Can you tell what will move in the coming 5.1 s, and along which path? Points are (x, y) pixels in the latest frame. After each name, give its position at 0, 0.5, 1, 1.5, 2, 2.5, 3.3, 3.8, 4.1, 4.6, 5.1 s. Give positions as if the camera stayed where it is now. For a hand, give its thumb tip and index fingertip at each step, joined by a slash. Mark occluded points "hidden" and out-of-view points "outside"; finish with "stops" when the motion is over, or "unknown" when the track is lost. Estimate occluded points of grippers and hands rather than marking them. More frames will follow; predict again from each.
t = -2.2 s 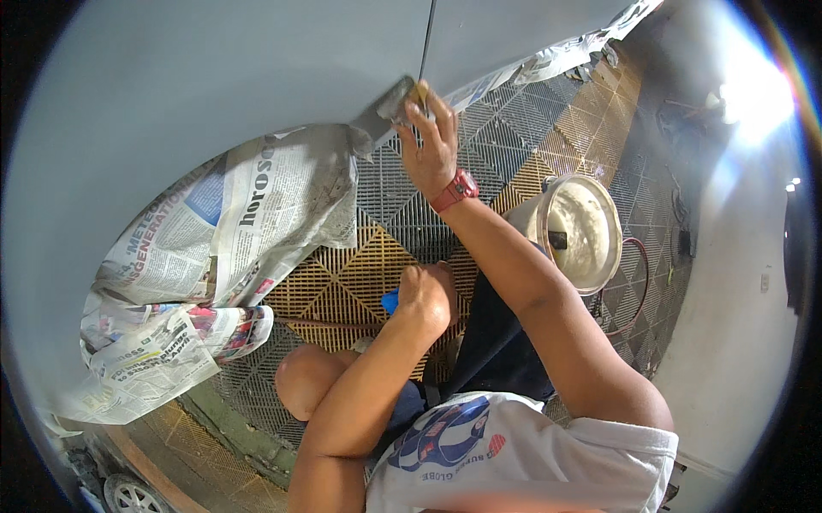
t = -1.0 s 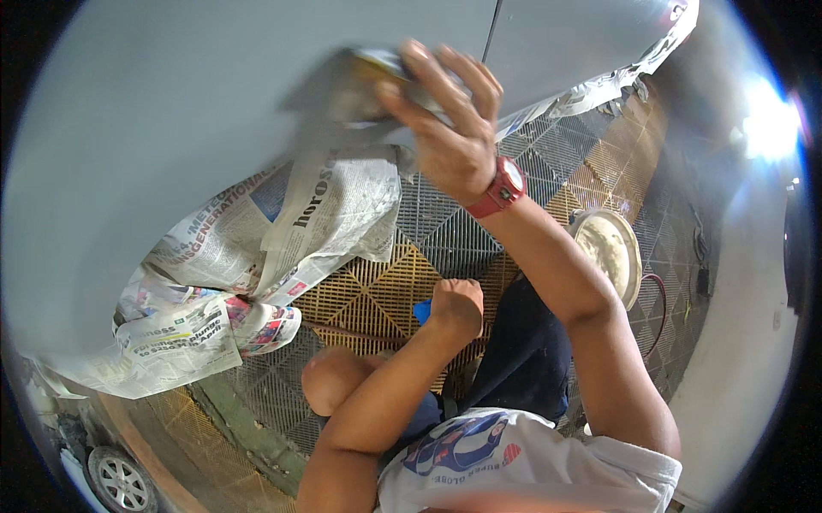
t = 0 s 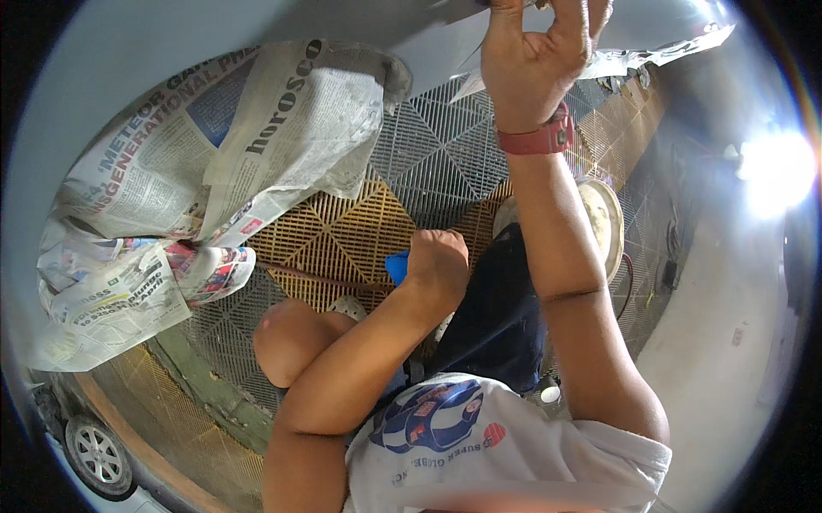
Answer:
yellow sanding block wrapped in gray sandpaper: (537, 5) (485, 23) (473, 1) (492, 15) (520, 24) (496, 109) (550, 142) (526, 156) (475, 178) (603, 190) (606, 204)
blue cloth: (397, 267) (392, 271) (395, 269) (408, 274) (394, 267) (90, 195) outside (461, 171) (446, 193) (451, 235) (363, 251)
left hand: (451, 277)/(445, 246) (446, 277)/(441, 254) (446, 277)/(446, 251) (456, 275)/(452, 261) (448, 269)/(445, 251) unknown
right hand: outside (448, 45)/(487, 17) (448, 34)/(472, 3) (461, 42)/(490, 13) (479, 17)/outside (472, 126)/(506, 100) (550, 141)/(562, 134) (546, 148)/(538, 141) (507, 155)/(483, 154) (590, 191)/(600, 170) (526, 227)/(533, 214)

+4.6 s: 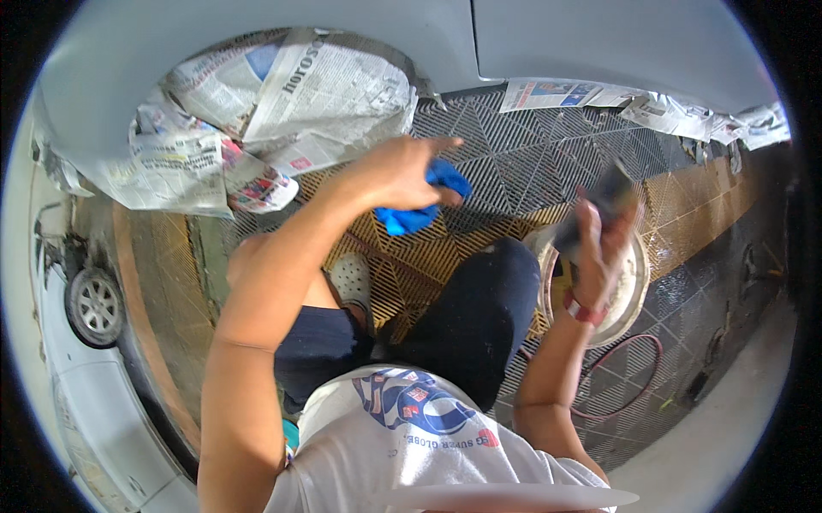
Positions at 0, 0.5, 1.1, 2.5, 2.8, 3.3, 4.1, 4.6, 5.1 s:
yellow sanding block wrapped in gray sandpaper: (601, 208) (613, 234) (623, 259) (466, 52) (464, 30) (470, 18) (463, 37) (483, 2) (448, 36)
blue cloth: (421, 203) (323, 174) (418, 138) (403, 127) (398, 129) (394, 129) (404, 131) (409, 136) (396, 133)
left hand: (450, 200)/(451, 145) (354, 131)/(333, 146) (434, 107)/(400, 71) (424, 105)/(405, 67) (423, 105)/(410, 70) (419, 109)/(407, 70) (427, 109)/(411, 71) (430, 115)/(416, 72) (424, 114)/(410, 66)
right hand: (583, 202)/(604, 186) (552, 260)/(565, 251) (617, 271)/(630, 259) (456, 64)/(458, 43) (453, 51)/(453, 32) (453, 41)/(462, 22) (447, 58)/(458, 34) (450, 38)/(468, 16) (444, 51)/(454, 28)

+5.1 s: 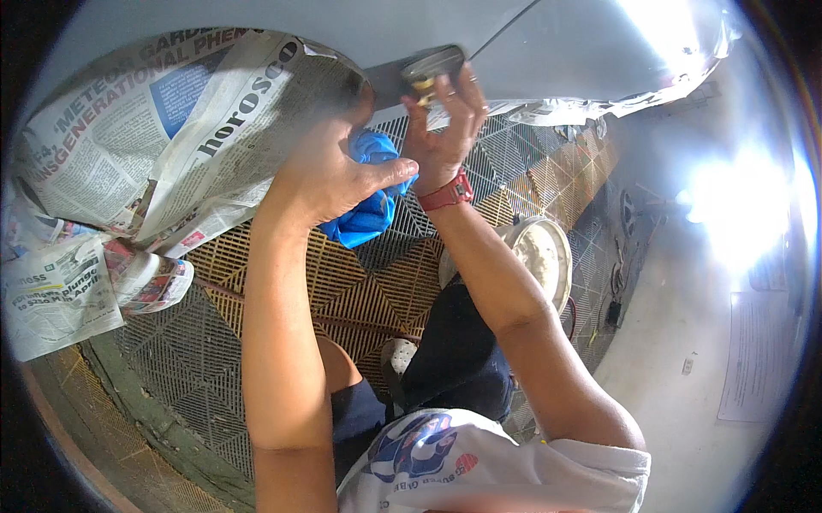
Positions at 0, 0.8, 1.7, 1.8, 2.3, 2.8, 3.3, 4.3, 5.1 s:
yellow sanding block wrapped in gray sandpaper: (433, 72) (453, 73) (503, 32) (453, 67) (450, 71) (437, 88) (454, 49) (443, 8) (438, 86)
left hand: (421, 176)/(366, 103) (411, 170)/(356, 115) (412, 173)/(364, 100) (422, 173)/(372, 99) (416, 174)/(364, 99) (416, 170)/(369, 105) (408, 172)/(363, 104) (402, 174)/(363, 101) (413, 175)/(377, 110)
right hand: (417, 88)/(451, 67) (416, 97)/(448, 79) (441, 50)/(491, 30) (426, 86)/(462, 66) (404, 95)/(438, 76) (411, 101)/(441, 85) (416, 73)/(453, 49) (419, 37)/(446, 0) (421, 104)/(444, 84)

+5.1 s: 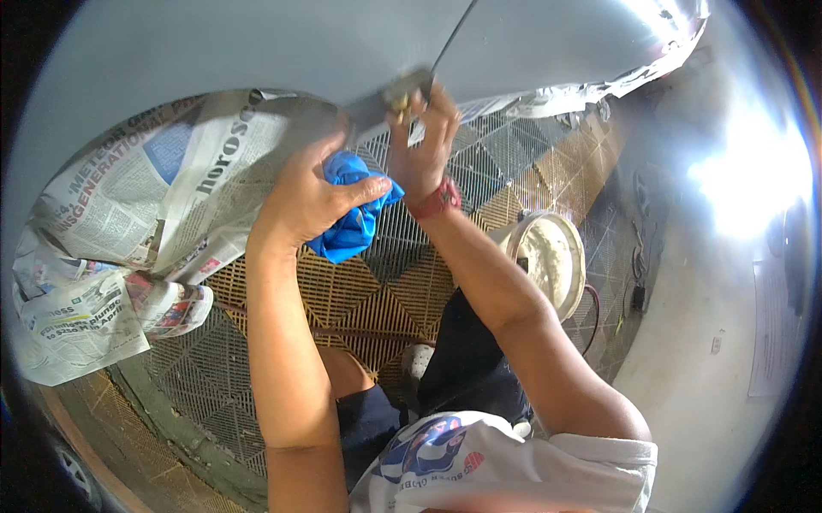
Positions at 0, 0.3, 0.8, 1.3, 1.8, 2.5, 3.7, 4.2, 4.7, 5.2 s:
yellow sanding block wrapped in gray sandpaper: (406, 91) (401, 105) (457, 160) (496, 161) (466, 165) (382, 220) hidden hidden (405, 196) (417, 83)
blue cloth: (351, 212) (349, 207) outside (360, 79) (388, 210) (379, 269) (328, 259) (333, 245) (375, 236) (357, 251)
right hand: (395, 111)/(410, 89) (391, 127)/(410, 103) (461, 155)/(467, 152) (510, 154)/(505, 156) (480, 153)/(466, 155) (416, 236)/(402, 224) (499, 270)/(505, 262) (570, 226)/(570, 217) (400, 199)/(413, 195) (381, 114)/(413, 92)

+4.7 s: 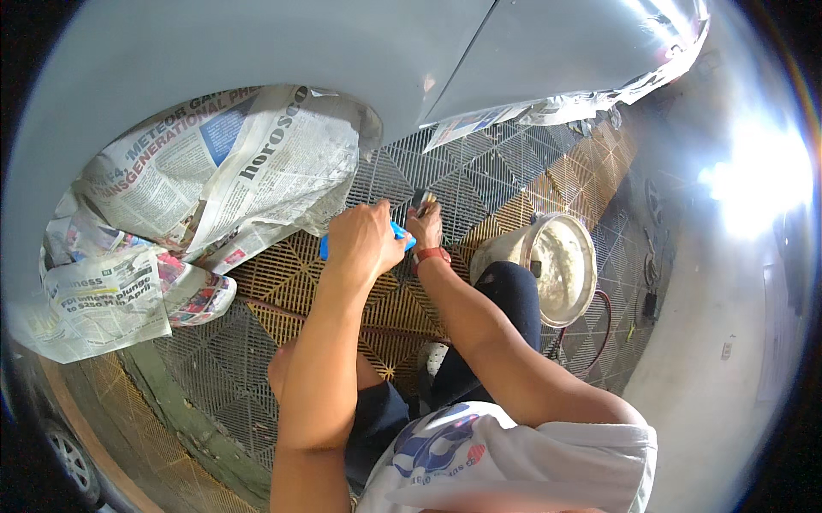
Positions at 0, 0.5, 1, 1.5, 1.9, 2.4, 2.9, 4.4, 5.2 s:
yellow sanding block wrapped in gray sandpaper: (423, 203) (435, 96) (428, 83) (427, 77) (402, 46) (292, 18) (346, 11) (328, 1) (405, 23)
blue cloth: (396, 236) (379, 248) (379, 254) (388, 252) (388, 248) (392, 243) (330, 245) (324, 243) (320, 247)
left hand: (412, 238)/(386, 209) (388, 252)/(364, 222) (390, 254)/(365, 229) (385, 249)/(373, 232) (397, 248)/(373, 223) (401, 245)/(379, 227) (400, 242)/(375, 223) (391, 237)/(373, 225) (394, 236)/(371, 219)
right hand: (417, 206)/(429, 202) (403, 124)/(432, 103) (401, 112)/(424, 90) (400, 102)/(413, 80) (390, 85)/(393, 58) (347, 57)/(308, 37) (358, 46)/(307, 23) (318, 27)/outside (396, 75)/(403, 41)

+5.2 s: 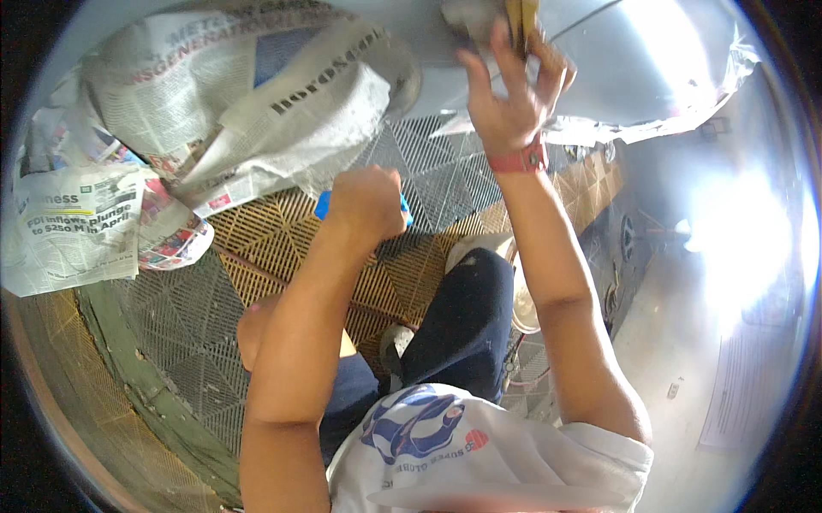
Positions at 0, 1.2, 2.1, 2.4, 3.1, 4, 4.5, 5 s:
yellow sanding block wrapped in gray sandpaper: (495, 18) (473, 98) (497, 56) (484, 30) (498, 63) (479, 81) (485, 86) (482, 62)
blue cloth: (325, 205) (392, 228) (411, 237) (405, 230) (391, 225) (387, 233) stops
left hand: (404, 212)/(383, 189) (392, 229)/(376, 203) (411, 233)/(392, 212) (399, 231)/(385, 215) (388, 223)/(371, 203) (391, 234)/(375, 206) (403, 235)/(379, 207) (396, 231)/(375, 203)
right hand: (465, 59)/(491, 33) (439, 110)/(471, 99) (461, 79)/(491, 61) (448, 61)/(476, 33) (463, 74)/(493, 55) (438, 103)/(471, 93) (455, 96)/(481, 82) (451, 88)/(483, 73)

